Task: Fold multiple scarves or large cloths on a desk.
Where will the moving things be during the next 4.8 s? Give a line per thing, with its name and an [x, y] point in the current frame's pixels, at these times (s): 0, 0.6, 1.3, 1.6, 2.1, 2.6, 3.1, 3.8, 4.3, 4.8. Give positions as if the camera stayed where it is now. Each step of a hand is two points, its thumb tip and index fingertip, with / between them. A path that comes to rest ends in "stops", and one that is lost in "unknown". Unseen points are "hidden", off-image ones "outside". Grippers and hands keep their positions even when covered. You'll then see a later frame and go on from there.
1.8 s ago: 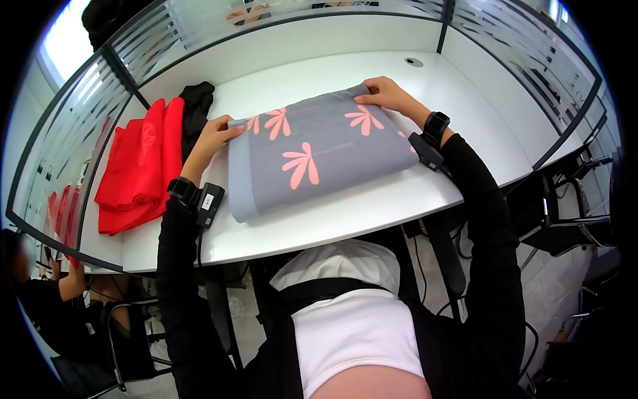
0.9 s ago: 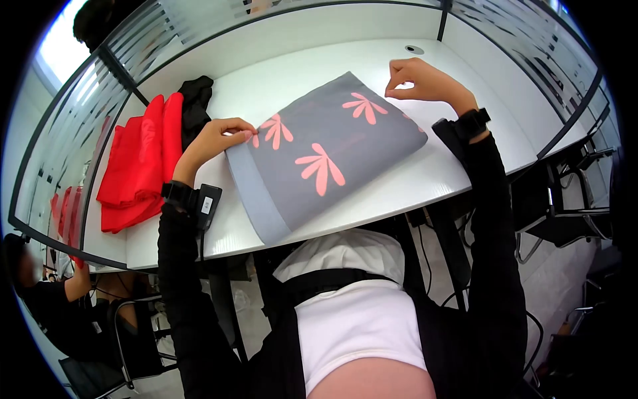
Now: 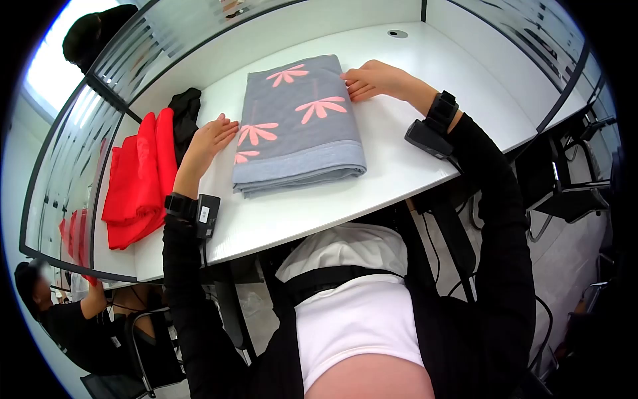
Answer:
grey cloth with pink flowers: [297, 125] [302, 129] [301, 149] [299, 133] [300, 138] [299, 137] [338, 112] [360, 90] [155, 139] [132, 162]
black cloth: [184, 118] [184, 118] [184, 118] [184, 118] [184, 118] [185, 114] [233, 113] [275, 105] [303, 130] [294, 114]
left hand: [221, 115]/[231, 121] [250, 116]/[252, 107] [253, 142]/[259, 128] [246, 141]/[248, 123] [239, 115]/[247, 115] [192, 141]/[180, 130] [250, 127]/[255, 111] [271, 130]/[263, 108] [260, 137]/[261, 123] [264, 137]/[263, 122]
right hand: [344, 75]/[349, 88] [320, 86]/[316, 84] [326, 103]/[314, 105] [325, 102]/[311, 104] [321, 89]/[316, 98] [321, 94]/[316, 98] [357, 55]/[341, 51] [384, 21]/[362, 30] [119, 38]/[121, 45] [187, 124]/[199, 117]

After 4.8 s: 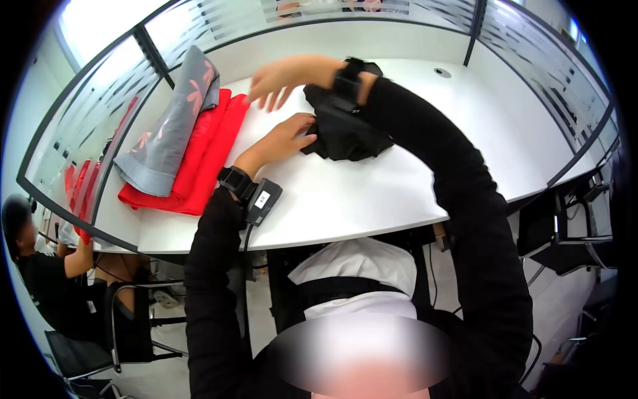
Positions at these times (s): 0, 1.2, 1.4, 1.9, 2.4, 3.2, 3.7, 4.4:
grey cloth with pink flowers: [174, 125] [150, 112] [84, 107] [188, 97] [189, 117] stops
black cloth: [347, 125] [353, 112] [353, 112] [353, 112] [349, 114] [343, 100] [338, 102] [354, 129]
left hand: [314, 138]/[314, 124] [127, 108]/[128, 110] [63, 102]/[58, 106] [235, 118]/[229, 92] [338, 127]/[322, 95] [267, 82]/[266, 76] [302, 119]/[290, 96] [294, 98]/[298, 101]
right hand: [246, 103]/[254, 101] [393, 118]/[389, 119] [391, 116]/[388, 117] [389, 117]/[386, 115] [379, 147]/[359, 95] [428, 65]/[426, 60] [366, 113]/[365, 88] [397, 81]/[392, 89]

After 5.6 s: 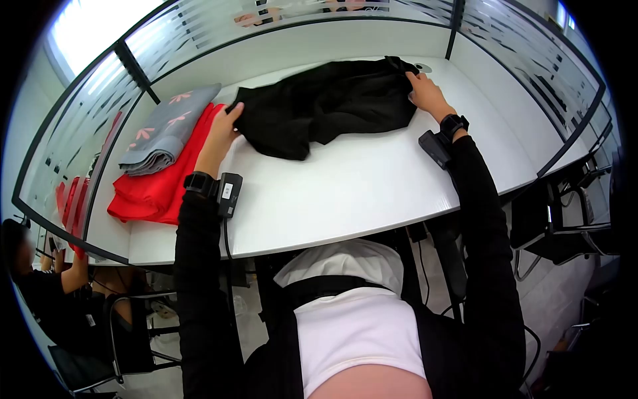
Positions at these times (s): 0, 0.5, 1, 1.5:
black cloth: [324, 102] [338, 119] [333, 115] [321, 110]
left hand: [240, 104]/[243, 103] [284, 159]/[307, 127] [274, 133]/[279, 104] [240, 105]/[239, 99]
right hand: [413, 93]/[405, 72] [354, 140]/[355, 129] [358, 192]/[319, 142] [355, 128]/[345, 126]

